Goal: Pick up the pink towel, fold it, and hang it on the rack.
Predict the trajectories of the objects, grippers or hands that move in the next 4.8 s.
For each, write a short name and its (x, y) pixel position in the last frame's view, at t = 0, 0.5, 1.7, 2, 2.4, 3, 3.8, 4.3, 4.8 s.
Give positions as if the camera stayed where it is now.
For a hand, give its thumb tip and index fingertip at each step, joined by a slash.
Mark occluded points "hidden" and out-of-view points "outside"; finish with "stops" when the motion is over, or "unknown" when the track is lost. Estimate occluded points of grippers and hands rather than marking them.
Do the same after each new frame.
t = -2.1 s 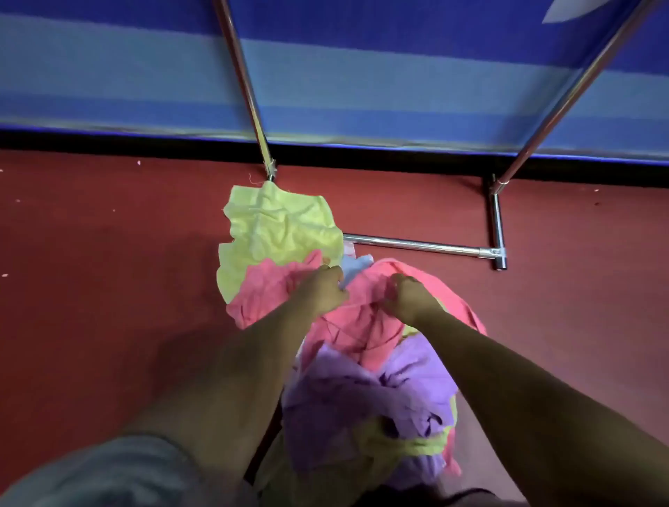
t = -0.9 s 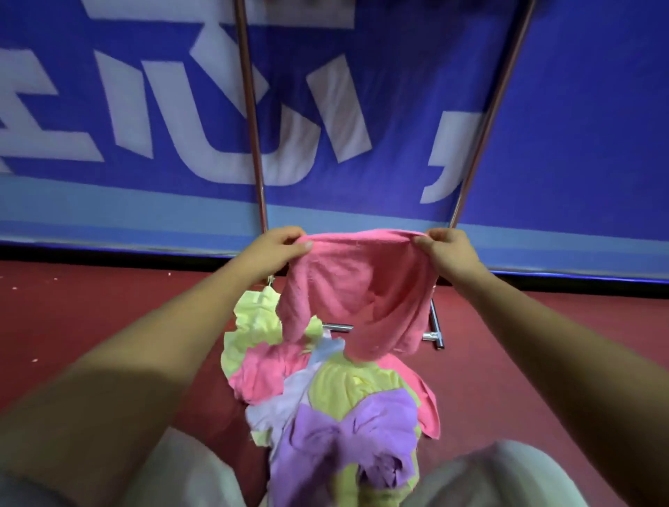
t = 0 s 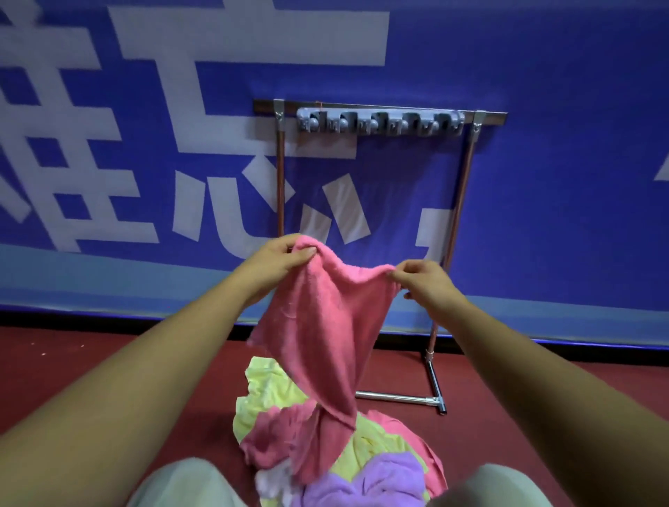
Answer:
pink towel: (329, 329) (328, 353) (325, 313) (320, 304) (337, 299) (335, 317) (351, 287) (329, 294) (354, 309)
left hand: (314, 252)/(323, 250) (358, 255)/(369, 252) (310, 234)/(320, 236) (316, 238)/(328, 235) (343, 220)/(341, 222) (336, 257)/(330, 260) (312, 219)/(312, 219) (299, 199)/(305, 189) (329, 224)/(357, 222)
right hand: (387, 275)/(390, 282) (371, 261)/(377, 263) (416, 229)/(412, 231) (399, 224)/(396, 222) (384, 217)/(372, 217) (373, 217)/(372, 227) (395, 207)/(391, 211) (389, 198)/(386, 203) (385, 201)/(383, 203)

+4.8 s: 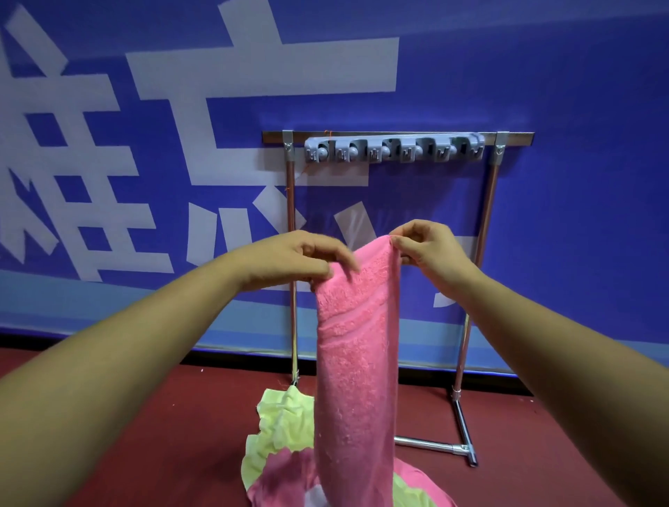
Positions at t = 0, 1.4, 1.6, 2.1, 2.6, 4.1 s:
pink towel: (356, 371) (339, 363) (344, 367) (344, 366) (345, 362) (333, 394)
left hand: (326, 274)/(357, 272) (356, 251)/(352, 254) (355, 266)/(340, 270) (341, 257)/(338, 242) (352, 248)/(351, 247) (334, 288)/(335, 284)
right hand: (394, 241)/(391, 244) (359, 258)/(355, 253) (369, 253)/(361, 253) (377, 247)/(365, 245) (366, 251)/(360, 250) (354, 314)/(346, 324)

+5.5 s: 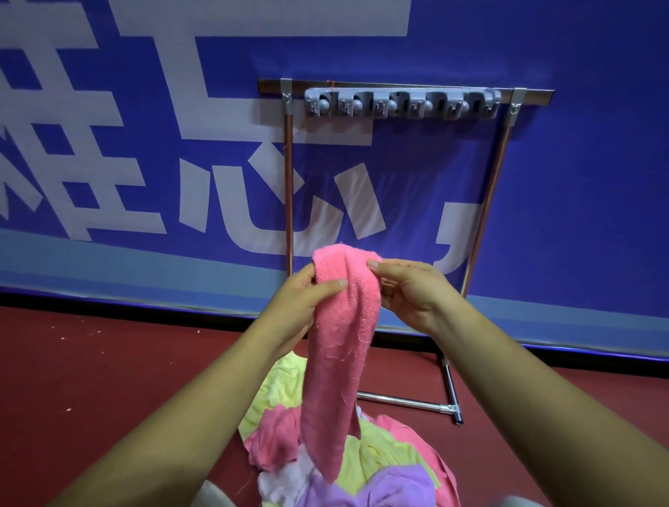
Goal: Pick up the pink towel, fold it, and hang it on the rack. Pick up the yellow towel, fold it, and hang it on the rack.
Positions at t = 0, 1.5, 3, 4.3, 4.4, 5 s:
pink towel: (337, 350) (318, 292) (290, 146) (313, 222) stops
left hand: (346, 284)/(349, 266) (331, 232)/(345, 227) (300, 114)/(301, 117) (286, 247)/(284, 246) (291, 276)/(289, 276) (329, 402)/(327, 408)
right hand: (366, 267)/(361, 269) (340, 227)/(334, 243) (330, 106)/(327, 113) (338, 242)/(345, 247) (340, 271)/(350, 269) (361, 409)/(371, 407)

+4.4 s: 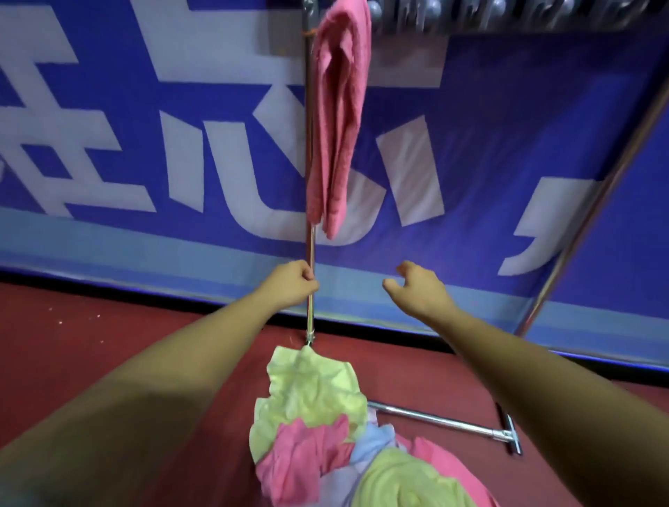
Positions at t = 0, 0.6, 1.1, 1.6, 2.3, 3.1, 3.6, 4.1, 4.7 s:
yellow towel: (408, 482) (408, 482) (391, 499) (411, 436) outside outside outside outside outside
left hand: (314, 287)/(312, 286) (361, 442)/(358, 447) (375, 480)/(365, 481) (393, 396)/(386, 403) (402, 391)/(409, 406) (425, 454)/(415, 455) (414, 412)/(405, 426) (429, 437)/(410, 450) (396, 431)/(399, 395)
right hand: (385, 281)/(397, 276) (402, 453)/(414, 446) (413, 483)/(414, 485) (444, 408)/(450, 412) (432, 446)/(440, 441) (453, 413)/(453, 431) (428, 456)/(438, 462) (419, 427)/(433, 445) (429, 428)/(432, 440)

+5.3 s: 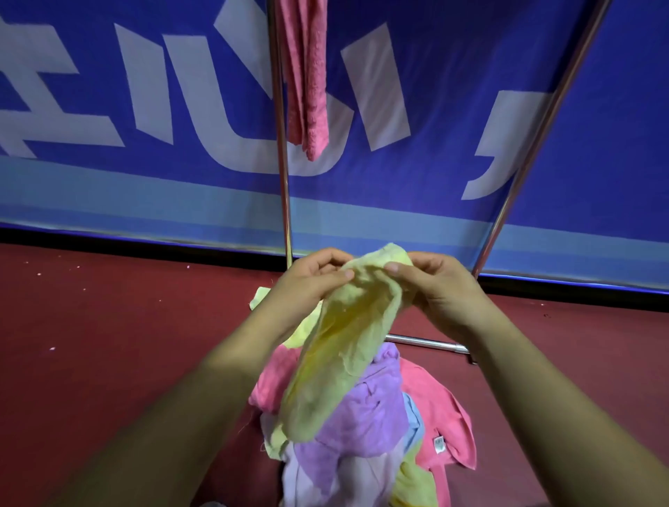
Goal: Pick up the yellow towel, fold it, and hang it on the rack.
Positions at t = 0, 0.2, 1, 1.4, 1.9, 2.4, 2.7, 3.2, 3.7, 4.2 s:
yellow towel: (345, 335) (342, 353) (348, 356) (352, 356) (323, 326) (329, 328) (336, 350) (340, 339) (324, 308) (336, 299)
left hand: (356, 272)/(359, 271) (373, 278)/(370, 283) (356, 304)/(346, 308) (327, 272)/(322, 278) (319, 260)/(315, 270) (322, 264)/(321, 270) (336, 285)/(350, 290) (347, 283)/(341, 296) (301, 242)/(300, 245) (309, 214)/(310, 211)
right hand: (384, 267)/(377, 273) (367, 292)/(363, 297) (364, 304)/(364, 309) (384, 310)/(387, 318) (384, 312)/(389, 319) (381, 292)/(366, 277) (370, 291)/(380, 297) (369, 305)/(382, 311) (390, 273)/(400, 284) (423, 228)/(419, 235)

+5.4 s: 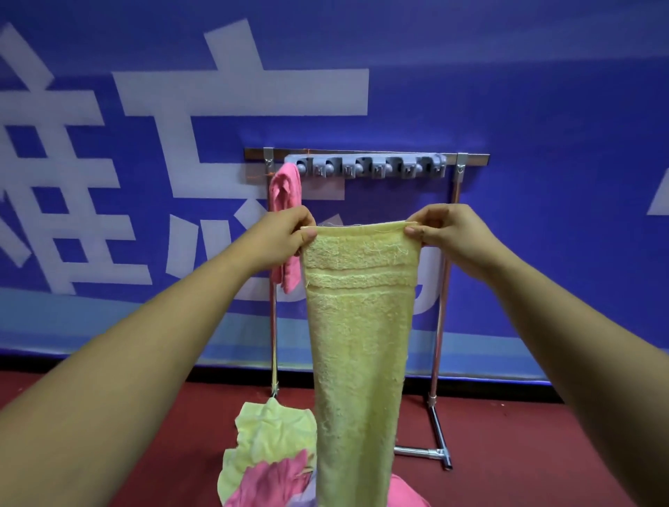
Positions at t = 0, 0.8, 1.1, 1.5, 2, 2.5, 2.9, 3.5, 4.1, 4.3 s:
yellow towel: (359, 355) (369, 348) (349, 376) (338, 370) (341, 368) (332, 362) (344, 361) (337, 366) (331, 381) (344, 397)
left hand: (316, 229)/(312, 235) (350, 277)/(357, 277) (372, 280)/(373, 282) (360, 251)/(355, 254) (348, 245)/(344, 251) (336, 252)/(333, 253) (342, 257)/(347, 248) (327, 246)/(333, 242) (307, 232)/(333, 253) (344, 321)/(350, 326)
right hand: (406, 229)/(405, 227) (405, 245)/(408, 251) (388, 244)/(392, 247) (364, 250)/(364, 245) (350, 252)/(352, 256) (376, 259)/(374, 259) (369, 238)/(375, 238) (355, 291)/(353, 295) (352, 271)/(354, 273) (357, 264)/(361, 269)

